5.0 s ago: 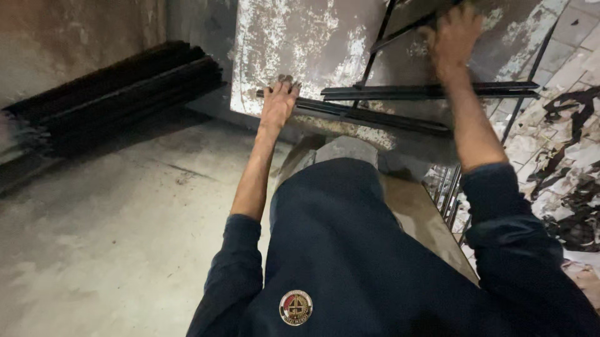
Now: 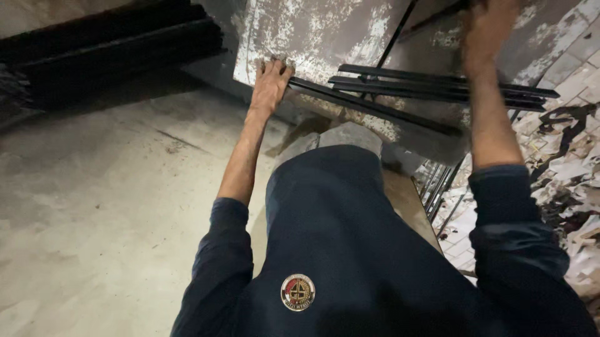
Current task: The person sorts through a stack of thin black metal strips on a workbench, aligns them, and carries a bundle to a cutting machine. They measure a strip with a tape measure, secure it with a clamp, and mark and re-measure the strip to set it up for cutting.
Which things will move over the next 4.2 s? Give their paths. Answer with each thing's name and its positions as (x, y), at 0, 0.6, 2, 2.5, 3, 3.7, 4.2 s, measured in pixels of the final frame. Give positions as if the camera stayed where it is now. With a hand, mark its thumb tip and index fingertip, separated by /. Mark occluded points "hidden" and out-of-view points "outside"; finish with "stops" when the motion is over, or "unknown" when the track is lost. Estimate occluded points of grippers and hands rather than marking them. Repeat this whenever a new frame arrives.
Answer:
thin black metal strip: (436, 17) (449, 81) hidden hidden hidden hidden hidden
thin black metal strip: (370, 105) (369, 105) (407, 12) (413, 12) (420, 9) hidden hidden
left hand: (288, 80)/(293, 68) (294, 94)/(299, 81) (390, 23)/(385, 17) (405, 17)/(401, 12) (409, 10)/(403, 5) (277, 97)/(270, 83) (276, 99)/(280, 87)
right hand: (468, 13)/outside (383, 85)/(390, 68) unknown

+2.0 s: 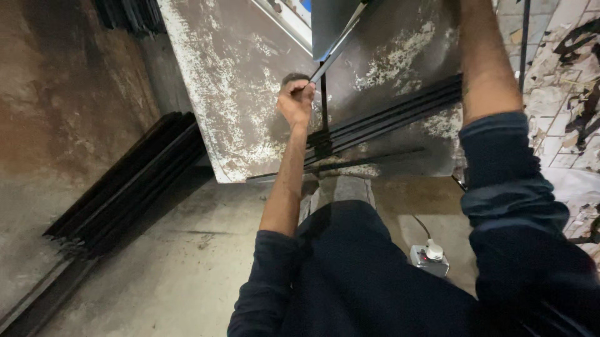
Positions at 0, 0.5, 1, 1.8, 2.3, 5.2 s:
thin black metal strip: (339, 45) (345, 42) (350, 37) hidden hidden (403, 52)
thin black metal strip: (342, 164) (342, 164) (342, 164) (342, 164) (335, 159) (344, 43)
left hand: (314, 77)/(308, 75) (324, 66)/(319, 65) (321, 64)/(313, 63) (259, 171)/(248, 163) (261, 171)/(260, 160) (287, 124)/(284, 122)

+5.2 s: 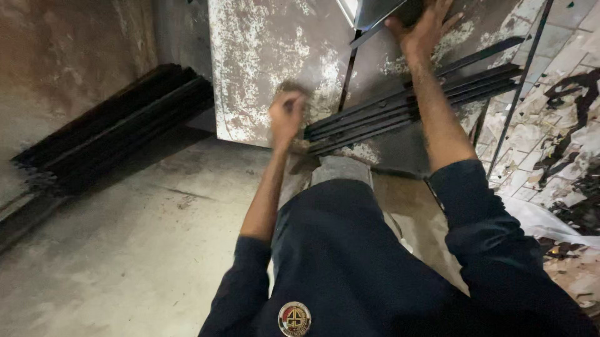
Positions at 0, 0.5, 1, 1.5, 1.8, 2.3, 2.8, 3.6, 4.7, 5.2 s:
bundle of black metal strips: (412, 110) (412, 110) (412, 110) (404, 131) (399, 124) (393, 134) (410, 140) (537, 173) (366, 280) (333, 284)
thin black metal strip: (380, 25) outside hidden hidden hidden hidden hidden hidden hidden hidden
left hand: (303, 94)/(300, 92) (267, 159)/(263, 156) (292, 150)/(288, 139) (282, 156)/(277, 147) (271, 166)/(266, 158) (266, 172)/(261, 165) (268, 176)/(263, 169) (281, 164)/(273, 153) (327, 198)/(332, 184) (316, 176)/(310, 162)
right hand: (378, 13)/outside outside unknown

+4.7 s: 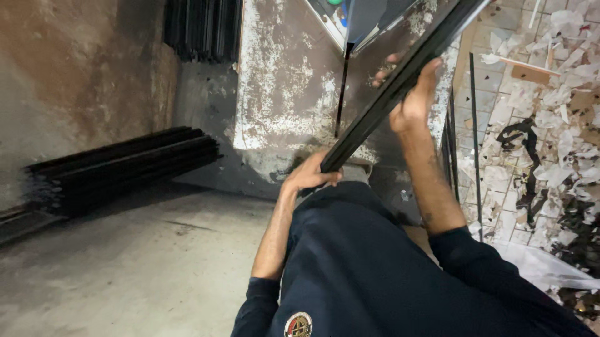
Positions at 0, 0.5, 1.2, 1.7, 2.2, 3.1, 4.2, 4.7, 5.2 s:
bundle of black metal strips: (398, 84) (384, 56) (364, 42) (312, 77) (289, 84) (179, 49) hidden hidden hidden
left hand: (338, 178)/(342, 164) (326, 161)/(321, 147) (291, 153)/(280, 132) (244, 168)/(236, 152) (216, 123)/(198, 96) (187, 81)/(172, 81) (192, 121)/(188, 119) (194, 125)/(200, 124) (297, 145)/(306, 130)
right hand: (441, 62)/(411, 48) (377, 56)/(374, 35) (346, 54)/(333, 45) (267, 96)/(278, 84) (261, 88)/(270, 77) (239, 75)/(242, 61) (252, 90)/(260, 85) (248, 108)/(251, 97) (370, 224)/(376, 226)

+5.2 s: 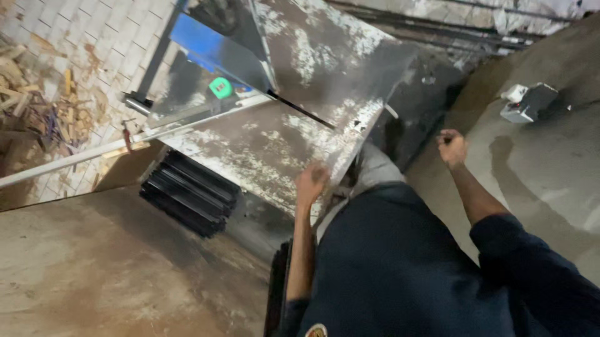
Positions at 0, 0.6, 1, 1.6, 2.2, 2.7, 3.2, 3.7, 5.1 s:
left hand: (328, 171)/(317, 158) (425, 69)/(417, 53) (383, 55)/(378, 53) (392, 60)/(386, 64) (395, 61)/(388, 64) (398, 60)/(389, 57) (395, 80)/(376, 60) (362, 218)/(366, 222) (324, 265)/(319, 266)
right hand: (436, 131)/(441, 125) (424, 61)/(429, 54) (373, 76)/(372, 74) (363, 104)/(362, 102) (359, 105)/(362, 98) (395, 80)/(394, 84) (379, 71)/(356, 80) (245, 120)/(230, 103) (314, 157)/(307, 149)

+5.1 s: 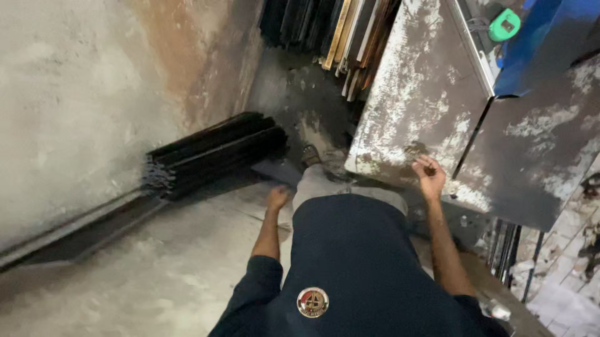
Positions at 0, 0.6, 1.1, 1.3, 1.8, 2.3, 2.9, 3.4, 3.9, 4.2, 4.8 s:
small wooden block: hidden hidden outside outside outside outside outside outside outside (424, 14) (436, 7)
left hand: (295, 185)/(289, 179) (310, 117)/(308, 107) outside unknown
right hand: (415, 158)/(421, 148) (389, 138)/(396, 129) (371, 51)/(384, 46) outside outside outside outside outside outside/(411, 2) (440, 40)/(440, 54) (414, 89)/(428, 94)

